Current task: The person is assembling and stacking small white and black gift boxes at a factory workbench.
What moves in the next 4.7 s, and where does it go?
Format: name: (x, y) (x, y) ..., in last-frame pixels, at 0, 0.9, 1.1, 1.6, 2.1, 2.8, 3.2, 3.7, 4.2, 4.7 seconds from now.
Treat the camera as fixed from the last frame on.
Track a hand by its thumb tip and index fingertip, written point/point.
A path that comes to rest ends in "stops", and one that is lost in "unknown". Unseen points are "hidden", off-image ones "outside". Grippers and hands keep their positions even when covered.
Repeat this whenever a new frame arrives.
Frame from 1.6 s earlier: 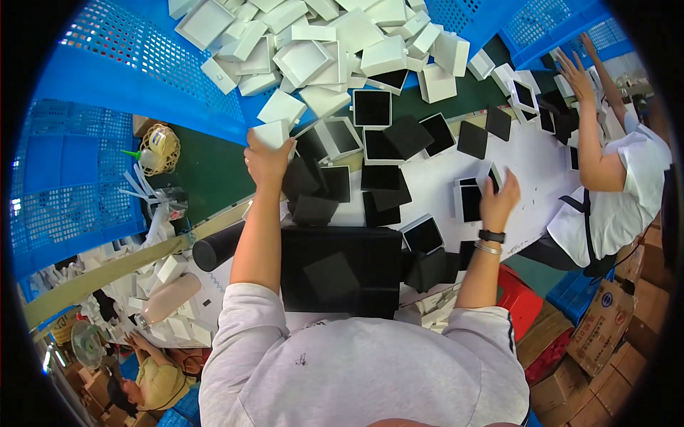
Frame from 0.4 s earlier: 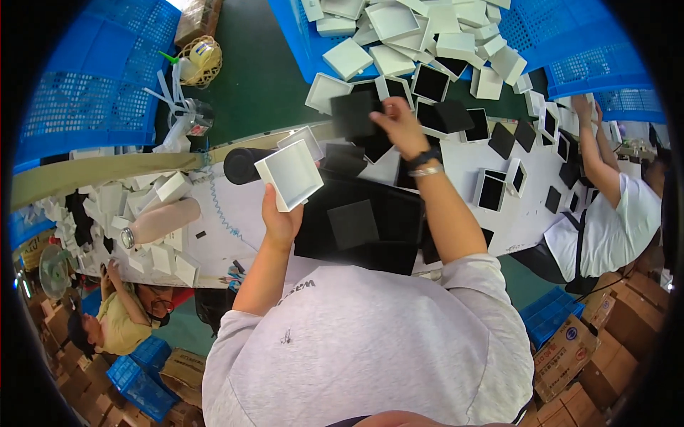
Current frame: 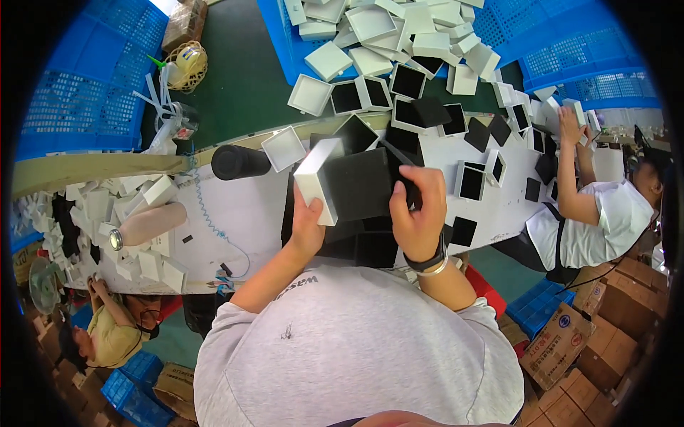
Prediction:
white box tray: (318, 179) (351, 208) (347, 212) (341, 214) (359, 209) (507, 214) stops
white box tray: (310, 95) (310, 95) (310, 95) (310, 95) (310, 95) (303, 97) (349, 163) (390, 228) (387, 226) (398, 225)
black foam pad: (358, 185) (377, 202) (345, 213) (350, 220) (369, 210) hidden hidden hidden hidden hidden
black foam pad: (399, 168) (356, 229) (358, 239) (415, 255) (404, 269) (410, 252) (430, 209) (384, 232) (383, 229) (395, 227)
left hand: (311, 194)/(309, 159) (342, 219)/(346, 197) (346, 222)/(344, 201) (331, 201)/(336, 197) (358, 228)/(359, 189) (284, 105)/(274, 107) (323, 182)/(321, 155) (358, 220)/(365, 201) (381, 247)/(374, 205) (388, 235)/(387, 188)
right hand: (393, 186)/(400, 167) (392, 227)/(392, 206) (355, 261)/(371, 213) (410, 220)/(398, 214) (381, 227)/(377, 216) (442, 231)/(421, 218) (432, 234)/(437, 215) (401, 263)/(379, 255) (393, 242)/(390, 222) (405, 213)/(405, 206)

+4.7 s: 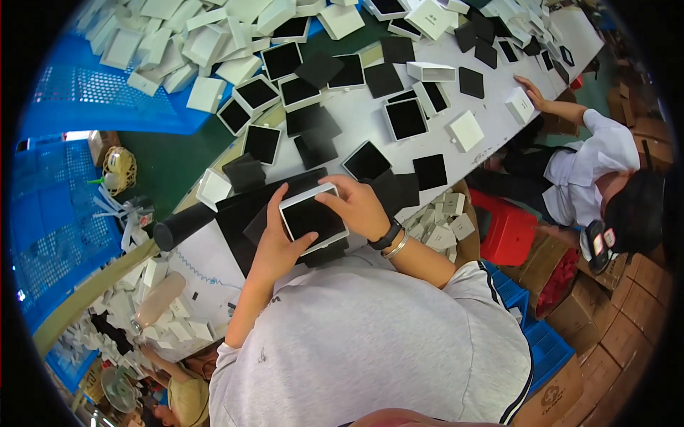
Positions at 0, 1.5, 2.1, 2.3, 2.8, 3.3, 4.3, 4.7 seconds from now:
black cylindrical bottle: (184, 226) (184, 226) (189, 233) (193, 233) (170, 249) (174, 247) (167, 258) (167, 258)
white box tray: (313, 217) (471, 129) stops
white box tray: (213, 189) (213, 189) (213, 189) (213, 189) (213, 189) (213, 189) (186, 200) (262, 255)
black foam pad: (313, 219) (471, 129) stops
black foam pad: (244, 173) (244, 173) (253, 169) (257, 170) (239, 163) (391, 189) (384, 218) (269, 256)
left hand: (312, 229)/(287, 185) (219, 199)/(206, 191) (178, 220)/(183, 243) (185, 221)/(187, 241) (172, 235)/(158, 256) (185, 239)/(171, 248) (175, 207)/(162, 199) (254, 266)/(246, 252)
right hand: (319, 199)/(323, 188) (308, 130)/(303, 120) (252, 174)/(241, 147) (257, 175)/(247, 149) (242, 170)/(238, 146) (386, 202)/(409, 180) (386, 242)/(400, 219) (296, 285)/(268, 275)

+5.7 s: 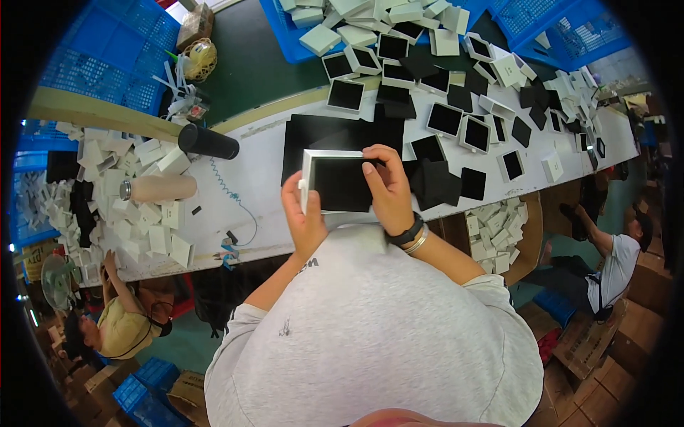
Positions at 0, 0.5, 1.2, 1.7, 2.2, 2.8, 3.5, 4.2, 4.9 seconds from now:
white box tray: (339, 181) (365, 182) (394, 154) (527, 156) (523, 141) stops
white box tray: (320, 39) (320, 39) (320, 39) (319, 41) (308, 54) (310, 151) (369, 177) (384, 175) (510, 159)
black foam pad: (342, 185) (364, 184) (396, 152) (527, 155) (523, 141) stops
black foam pad: hidden hidden hidden hidden hidden (363, 144) (369, 184) (380, 180) (510, 159)
left hand: (314, 192)/(306, 175) (360, 195)/(344, 174) (403, 170)/(387, 148) (324, 57)/(305, 38) (297, 57)/(292, 49) (299, 162)/(287, 154) (356, 185)/(346, 154) (374, 203)/(358, 158) (335, 177)/(326, 125)
right hand: (357, 170)/(361, 153) (376, 169)/(382, 140) (421, 148)/(414, 143) (530, 167)/(527, 164) (410, 135)/(410, 127) (363, 166)/(357, 131) (368, 211)/(350, 175) (398, 165)/(402, 153) (504, 180)/(499, 179)

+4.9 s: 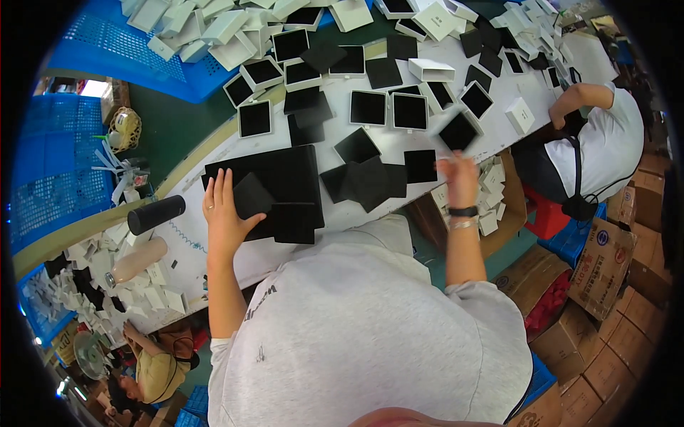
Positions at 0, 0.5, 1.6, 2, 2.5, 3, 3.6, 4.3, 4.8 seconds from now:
white box tray: (458, 132) (498, 126) stops
white box tray: hidden hidden hidden hidden (231, 27) (250, 118) (224, 200) (206, 286) (238, 268)
white box tray: hidden hidden hidden hidden hidden (260, 154) (258, 210) stops
white box tray: hidden hidden hidden hidden hidden (245, 113) (259, 135) (282, 170) (282, 170)
black foam pad: (458, 132) (501, 127) stops
black foam pad: (252, 196) (241, 198) (248, 195) (288, 229) (225, 235) (211, 228) (207, 233) (223, 264) (246, 254)
black foam pad: hidden hidden (374, 168) (335, 108) hidden hidden hidden hidden hidden
left hand: (261, 215)/(232, 172) (247, 207)/(229, 194) (255, 215)/(245, 194) (298, 233)/(298, 210) (242, 251)/(229, 238) (229, 243)/(215, 230) (227, 231)/(212, 219) (260, 272)/(256, 251) (250, 247)/(233, 225)
right hand: (458, 157)/(453, 156) (401, 118)/(403, 112) (392, 159)/(386, 149) (342, 93)/(330, 102) (242, 54)/(275, 40) (283, 113)/(287, 109) (261, 170)/(257, 151) (265, 248)/(260, 218) (279, 236)/(277, 200)

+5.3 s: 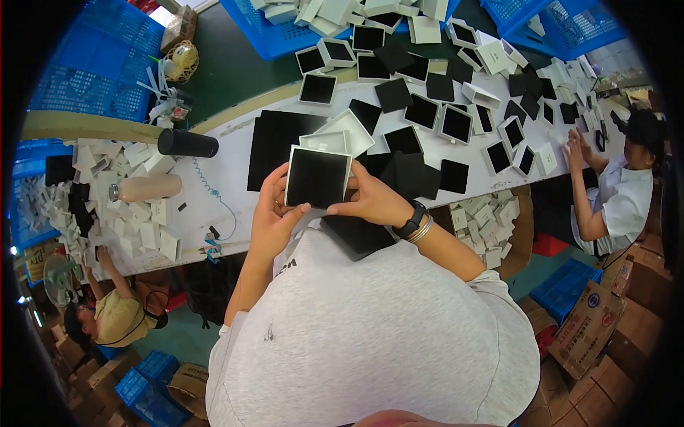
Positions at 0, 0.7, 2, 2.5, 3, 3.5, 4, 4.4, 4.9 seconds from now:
white box tray: (317, 177) (321, 184) (489, 125) stops
white box tray: (324, 143) (324, 143) (368, 178) (364, 177) (370, 199) (368, 182) (404, 143) (506, 76) (506, 76)
black foam pad: (316, 178) (320, 185) (490, 125) stops
black foam pad: (358, 234) (358, 234) (369, 163) (363, 172) (367, 207) (364, 188) (397, 155) hidden hidden
black foam pad: (393, 95) (393, 95) (393, 95) (393, 95) (393, 95) (393, 95) (393, 95) (393, 95) (349, 110)
left hand: (309, 208)/(290, 164) (313, 193)/(304, 168) (331, 149)/(348, 147) (330, 164)/(335, 162) (352, 205)/(348, 185) (349, 187)/(343, 170) (366, 190)/(350, 131) (336, 164)/(323, 111) (356, 154)/(307, 96)
right hand: (328, 208)/(336, 160) (334, 207)/(346, 176) (348, 135)/(364, 105) (368, 175)/(363, 147) (377, 200)/(378, 189) (369, 188)/(368, 169) (412, 167)/(412, 159) (415, 99)/(421, 99) (376, 124)/(359, 108)

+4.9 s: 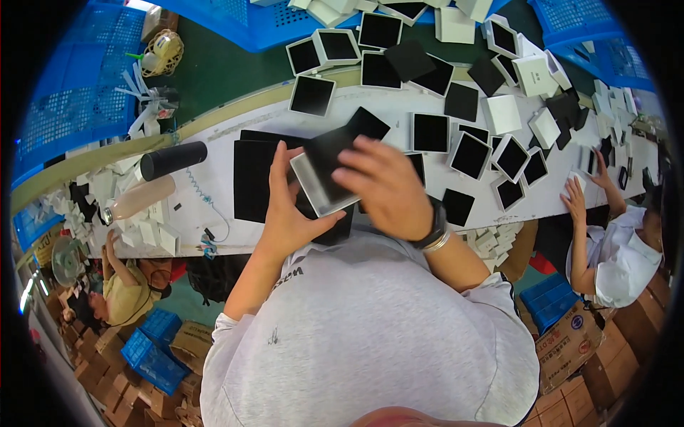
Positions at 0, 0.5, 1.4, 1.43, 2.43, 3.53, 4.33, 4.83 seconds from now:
white box tray: (324, 181) (357, 213) (368, 193) (363, 193) hidden hidden hidden hidden
white box sleeve: (502, 113) (502, 113) (502, 113) (502, 113) hidden (493, 105) (511, 147) (531, 183)
black foam pad: (336, 160) (356, 214) (367, 194) (362, 194) hidden hidden hidden hidden
left hand: (339, 213)/(284, 142) (353, 251)/(334, 184) (347, 206)/(338, 170) (343, 204)/(335, 171) (370, 224)/(369, 185) (305, 207)/(297, 166) (319, 214)/(319, 169) (314, 224)/(308, 203)
right hand: (365, 187)/(343, 173) (362, 207)/(375, 159) (371, 175)/(386, 161) (365, 180)/(382, 160) (385, 180)/(384, 177) (490, 109)/(504, 102) (503, 156)/(522, 144) (526, 203)/(522, 170)

